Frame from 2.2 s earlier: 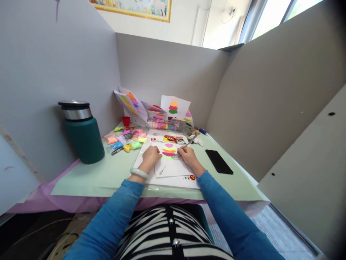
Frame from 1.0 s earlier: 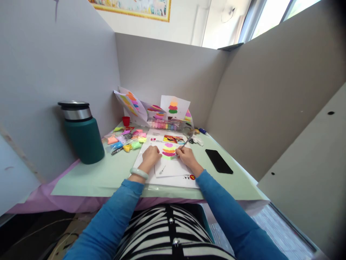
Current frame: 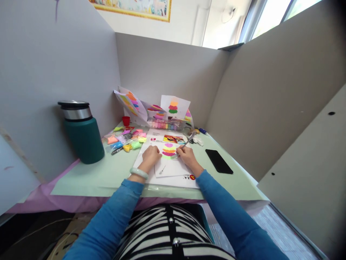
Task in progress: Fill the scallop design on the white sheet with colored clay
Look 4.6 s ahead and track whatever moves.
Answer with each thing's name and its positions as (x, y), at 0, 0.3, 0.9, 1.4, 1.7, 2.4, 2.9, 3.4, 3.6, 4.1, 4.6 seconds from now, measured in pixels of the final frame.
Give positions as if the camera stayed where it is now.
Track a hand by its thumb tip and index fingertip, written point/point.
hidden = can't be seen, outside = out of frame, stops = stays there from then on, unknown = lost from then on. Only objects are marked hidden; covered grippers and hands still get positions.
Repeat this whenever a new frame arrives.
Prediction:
metal fork: (184, 146) (183, 146) (185, 145) (186, 146) (187, 145) (186, 145) (191, 143) (168, 161) (167, 159) (160, 154) (159, 156)
left hand: (159, 155)/(158, 153) (159, 155)/(158, 153) (159, 155)/(158, 153) (159, 155)/(158, 153) (159, 155)/(158, 153) (159, 155)/(158, 153) (159, 153)/(158, 152) (170, 146)/(166, 152) (170, 151)/(168, 151) (164, 144)/(160, 147) (164, 146)/(161, 150)
right hand: (178, 149)/(177, 153) (177, 150)/(176, 153) (179, 149)/(178, 153) (180, 149)/(179, 153) (181, 149)/(180, 153) (180, 149)/(179, 153) (182, 145)/(179, 149) (168, 150)/(165, 150) (168, 151)/(164, 145) (175, 147)/(174, 149) (206, 157)/(216, 156)

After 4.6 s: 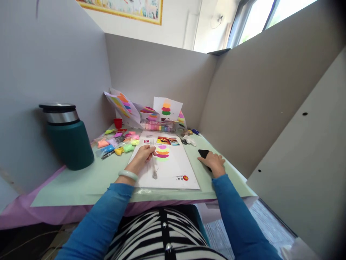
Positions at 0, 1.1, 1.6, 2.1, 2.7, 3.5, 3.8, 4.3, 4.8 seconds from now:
metal fork: (153, 158) (152, 159) (148, 158) (151, 160) (155, 151) (145, 146) (149, 146) (149, 146) (146, 146)
left hand: (157, 148)/(155, 152) (157, 147)/(156, 151) (156, 145)/(154, 152) (162, 151)/(156, 158) (159, 146)/(161, 145) (154, 152)/(155, 154) (157, 154)/(158, 154) (157, 155)/(156, 155) (152, 155)/(153, 155)
right hand: (199, 157)/(209, 155) (217, 154)/(217, 150) (212, 158)/(210, 152) (163, 145)/(164, 145) (166, 145)/(165, 148) (173, 155)/(171, 155) stops

